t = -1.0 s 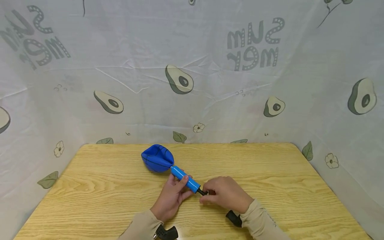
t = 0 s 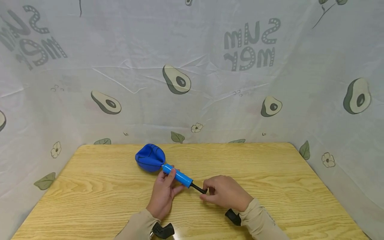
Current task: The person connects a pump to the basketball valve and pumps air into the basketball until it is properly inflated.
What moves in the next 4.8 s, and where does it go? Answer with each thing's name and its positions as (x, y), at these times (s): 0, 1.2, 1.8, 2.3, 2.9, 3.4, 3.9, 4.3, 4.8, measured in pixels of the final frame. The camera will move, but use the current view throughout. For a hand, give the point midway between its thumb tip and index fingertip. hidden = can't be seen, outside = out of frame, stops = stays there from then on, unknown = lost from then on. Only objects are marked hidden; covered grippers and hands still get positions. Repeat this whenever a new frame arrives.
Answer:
blue hand pump with black plunger: (179, 176) (174, 173) (183, 179) (183, 178) (182, 177) (175, 172) (170, 170) stops
deflated blue basketball: (150, 158) (144, 156) (155, 159) (153, 160) (153, 158) (147, 155) (140, 154) stops
left hand: (178, 167) (174, 167) (184, 171) (182, 171) (180, 169) (173, 166) (167, 164) stops
right hand: (206, 197) (206, 194) (203, 196) (203, 193) (203, 194) (209, 193) (215, 190) stops

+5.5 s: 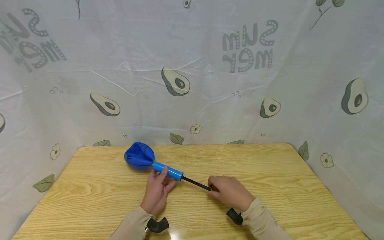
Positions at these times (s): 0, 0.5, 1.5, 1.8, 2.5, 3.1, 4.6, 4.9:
blue hand pump with black plunger: (169, 172) (179, 177) (176, 174) (171, 171) (170, 171) (181, 178) (181, 177) (178, 175)
deflated blue basketball: (139, 156) (146, 160) (146, 157) (142, 155) (141, 156) (150, 160) (152, 159) (149, 158)
left hand: (168, 166) (179, 171) (175, 168) (168, 165) (166, 165) (179, 170) (181, 171) (177, 169)
right hand: (211, 192) (204, 192) (205, 194) (209, 193) (209, 194) (204, 195) stops

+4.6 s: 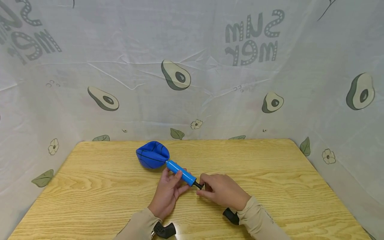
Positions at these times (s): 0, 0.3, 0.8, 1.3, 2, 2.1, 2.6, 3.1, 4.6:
blue hand pump with black plunger: (182, 173) (178, 171) (170, 166) (168, 166) (180, 173) (182, 175) (184, 176) (183, 175) (166, 165)
deflated blue basketball: (152, 155) (149, 154) (140, 151) (138, 151) (150, 155) (152, 155) (155, 157) (154, 156) (138, 151)
left hand: (181, 167) (177, 165) (169, 161) (165, 160) (180, 166) (182, 167) (184, 168) (182, 167) (164, 160)
right hand: (203, 191) (206, 190) (214, 187) (211, 188) (206, 194) (205, 194) (204, 194) (204, 192) (212, 176)

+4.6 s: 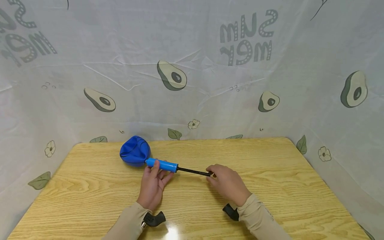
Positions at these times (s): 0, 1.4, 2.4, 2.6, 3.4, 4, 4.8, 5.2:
blue hand pump with black plunger: (164, 165) (170, 169) (178, 174) (179, 174) (168, 168) (165, 165) (170, 168) (177, 171)
deflated blue basketball: (135, 151) (139, 153) (149, 155) (149, 155) (141, 150) (138, 149) (142, 153) (149, 156)
left hand: (161, 160) (169, 164) (178, 166) (177, 165) (166, 162) (163, 160) (169, 163) (177, 165)
right hand: (210, 176) (205, 182) (201, 186) (202, 186) (210, 183) (211, 178) (205, 181) (201, 183)

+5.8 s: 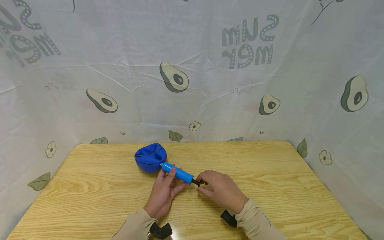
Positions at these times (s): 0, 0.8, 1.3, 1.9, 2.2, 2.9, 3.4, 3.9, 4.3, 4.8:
blue hand pump with black plunger: (178, 173) (173, 170) (165, 165) (163, 166) (163, 166) (174, 172) stops
deflated blue basketball: (151, 157) (146, 157) (139, 154) (137, 153) (137, 153) (145, 158) (149, 161) (147, 160) (148, 158) (149, 157)
left hand: (178, 166) (171, 163) (163, 161) (161, 161) (162, 162) (174, 167) (178, 168) (175, 167) (173, 165) (173, 164)
right hand: (200, 186) (204, 183) (211, 177) (211, 174) (208, 176) (202, 183) (200, 185) stops

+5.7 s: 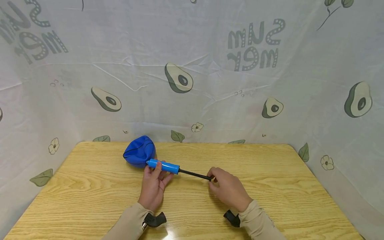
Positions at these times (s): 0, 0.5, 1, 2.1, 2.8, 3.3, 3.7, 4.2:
blue hand pump with black plunger: (165, 167) (165, 167) (165, 167) (181, 176) (177, 172) (166, 166) (165, 166) (167, 168)
deflated blue basketball: (139, 151) (139, 151) (139, 152) (152, 160) (150, 159) (141, 154) stops
left hand: (161, 160) (162, 161) (162, 161) (180, 168) (174, 163) (162, 159) (161, 159) (166, 162)
right hand: (211, 181) (211, 180) (211, 181) (202, 189) (205, 187) (212, 181) (211, 180) (206, 182)

